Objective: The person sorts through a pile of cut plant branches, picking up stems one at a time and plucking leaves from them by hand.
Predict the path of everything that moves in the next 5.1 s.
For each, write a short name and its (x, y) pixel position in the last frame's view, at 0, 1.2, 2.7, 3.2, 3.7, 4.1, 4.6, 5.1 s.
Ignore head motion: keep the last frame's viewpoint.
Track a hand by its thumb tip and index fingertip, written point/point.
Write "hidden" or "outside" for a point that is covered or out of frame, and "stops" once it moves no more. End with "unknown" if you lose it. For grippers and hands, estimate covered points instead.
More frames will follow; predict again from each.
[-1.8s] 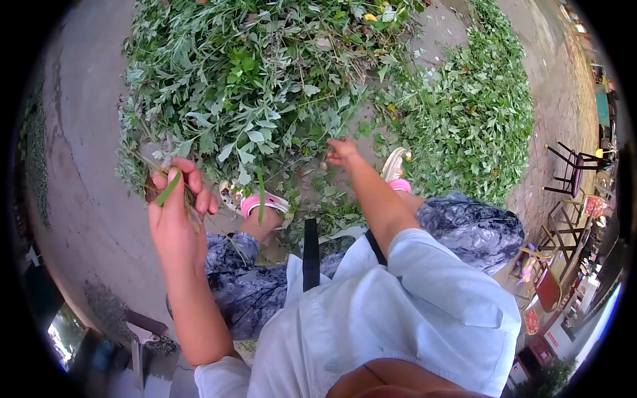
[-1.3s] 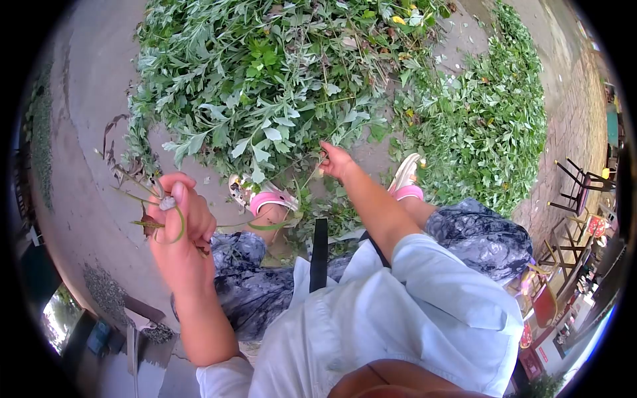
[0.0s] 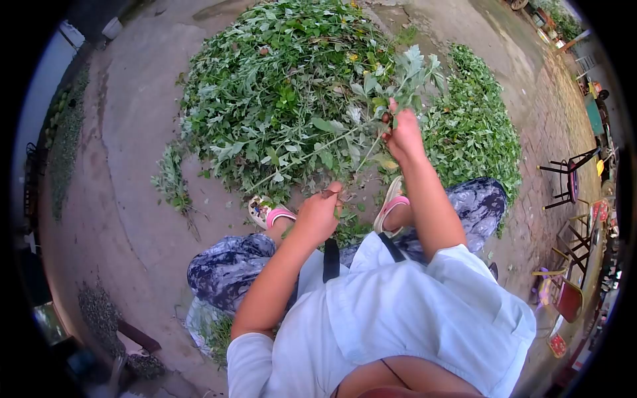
wisp of grass and dry weeds: (326, 194) (184, 325) hidden hidden hidden hidden hidden hidden
bunch of long mugwort stems: (390, 109) (378, 89) (183, 150) (184, 146) (193, 153) (233, 124) (163, 164) (185, 119)
left hand: (330, 210)/(334, 195) (193, 329)/(190, 333) (179, 206)/(183, 204) (184, 226)/(190, 233) (187, 243)/(191, 248) (194, 275)/(200, 283) (167, 267)/(174, 273) (145, 271)/(152, 263)
right hand: (394, 97)/(387, 109) (385, 80)/(378, 86) (169, 173)/(175, 174) (163, 170)/(164, 176) (180, 164)/(179, 168) (206, 111)/(206, 114) (126, 197)/(139, 200) (140, 155)/(149, 153)

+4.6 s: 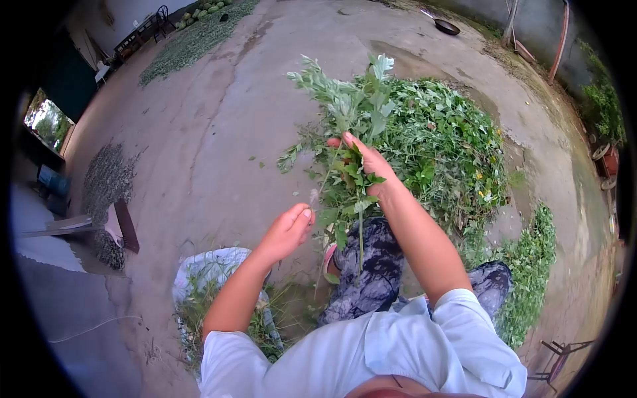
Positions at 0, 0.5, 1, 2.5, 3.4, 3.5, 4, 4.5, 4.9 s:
bunch of long mugwort stems: (350, 139) (391, 128) (381, 156) (347, 140) hidden hidden hidden hidden hidden
leafy mugwort stem: hidden hidden hidden (411, 162) (485, 185) (488, 195) (483, 228) (478, 210) hidden
left hand: (309, 212)/(311, 222) (279, 195)/(289, 195) (244, 238)/(249, 244) (400, 165)/(395, 162) (476, 182)/(479, 168) (454, 201)/(449, 191) (458, 250)/(451, 260) (383, 266)/(373, 277) (223, 294)/(220, 298)
right hand: (347, 134)/(336, 145) (382, 124)/(374, 127) (370, 139)/(361, 145) (460, 234)/(454, 228) (482, 193)/(472, 194) (488, 195)/(477, 192) (491, 207)/(488, 210) (493, 203)/(490, 201) (363, 167)/(357, 170)

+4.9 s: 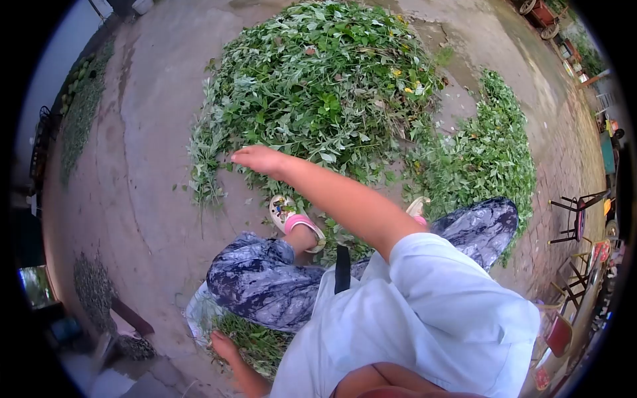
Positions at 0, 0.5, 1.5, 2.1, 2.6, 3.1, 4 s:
long slender mugwort stem: hidden (336, 146) (455, 124) (404, 164) (442, 145) (457, 150) hidden
left hand: (218, 330)/(219, 333) (174, 252)/(171, 246) (400, 202)/(406, 203) (393, 180)/(391, 168) (403, 199)/(396, 214) (337, 208)/(329, 222) (192, 239)/(196, 245)
right hand: (231, 158)/(235, 160) (335, 160)/(329, 152) (476, 94)/(460, 94) (417, 150)/(391, 152) (452, 124)/(433, 120) (498, 114)/(491, 114) (336, 148)/(329, 147)

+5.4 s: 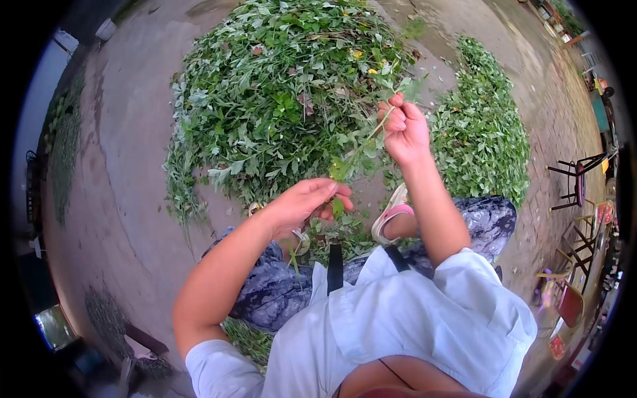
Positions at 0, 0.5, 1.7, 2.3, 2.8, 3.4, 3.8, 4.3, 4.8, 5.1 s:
mugwort stem with yellowish lower leaves: (366, 141) (324, 138) (342, 130) hidden hidden hidden hidden hidden hidden hidden
feathery green weed sprig: hidden hidden hidden hidden (329, 173) (329, 165) (334, 174) (332, 165) (354, 158) (393, 141)
left hand: (336, 184)/(349, 193) (306, 167)/(310, 184) (290, 176)/(285, 198) (174, 188)/(178, 210) (300, 196)/(297, 204) (305, 189)/(298, 191) (317, 184)/(320, 185) (325, 183)/(328, 191) (339, 188)/(340, 196) (326, 190)/(326, 199)
right hand: (401, 97)/(401, 101) (343, 126)/(321, 124) (376, 100)/(368, 99) (273, 168)/(274, 171) (324, 202)/(326, 199) (323, 185)/(325, 186) (334, 190)/(336, 190) (335, 165)/(336, 172) (347, 169)/(346, 176) (383, 153)/(387, 155)

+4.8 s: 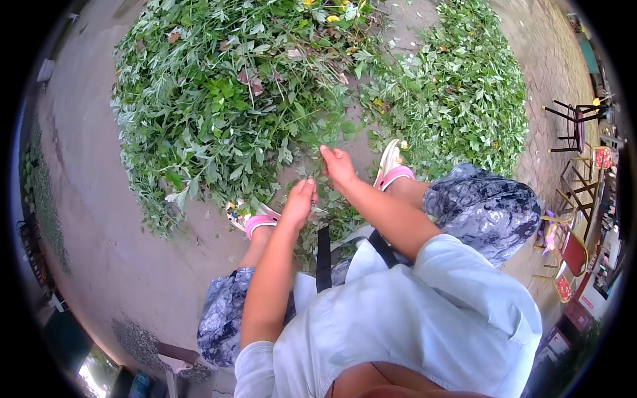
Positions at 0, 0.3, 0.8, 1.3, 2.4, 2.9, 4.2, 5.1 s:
feathery green weed sprig: (323, 134) (371, 96) (347, 103) (311, 133) (307, 134) (288, 134) (316, 143) hidden
left hand: (310, 181)/(314, 189) (296, 182)/(299, 193) (303, 157)/(306, 170) (275, 174)/(281, 184) (287, 172)/(286, 180) (284, 153)/(279, 153) (284, 166)/(289, 174) (230, 325)/(226, 319)
right hand: (318, 150)/(318, 157) (361, 114)/(366, 115) (339, 120)/(343, 119) (298, 163)/(299, 165) (298, 156)/(302, 153) (294, 142)/(298, 134) (297, 174)/(293, 172) (218, 197)/(218, 181)

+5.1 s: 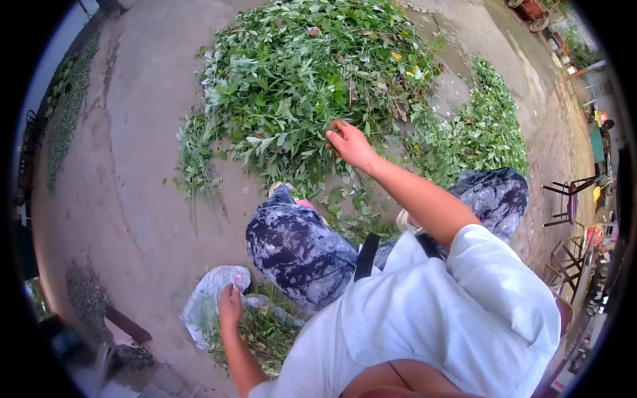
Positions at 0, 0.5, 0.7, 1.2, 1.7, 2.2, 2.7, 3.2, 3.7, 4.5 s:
small narrow-leaved sprig: (202, 184) (175, 163) (174, 170) (237, 114) hidden hidden hidden hidden hidden hidden
large clump of leafy branches: hidden hidden hidden (316, 102) (324, 102) (324, 97) (325, 120) (328, 110) (339, 96) (376, 82)
left hand: (237, 289)/(231, 284) (190, 167)/(198, 170) (171, 176)/(163, 181) (328, 130)/(329, 116) (284, 102)/(290, 99) (292, 84)/(288, 82) (307, 148)/(296, 130) (310, 144)/(314, 136) (291, 109)/(310, 103) (334, 42)/(349, 33)
right hand: (328, 134)/(327, 128) (328, 155)/(326, 134) (367, 139)/(366, 126) (361, 185)/(362, 185) (377, 131)/(373, 126) (367, 135)/(364, 131) (363, 138)/(362, 136) (361, 134)/(363, 137) (361, 152)/(362, 147) (379, 125)/(376, 123)

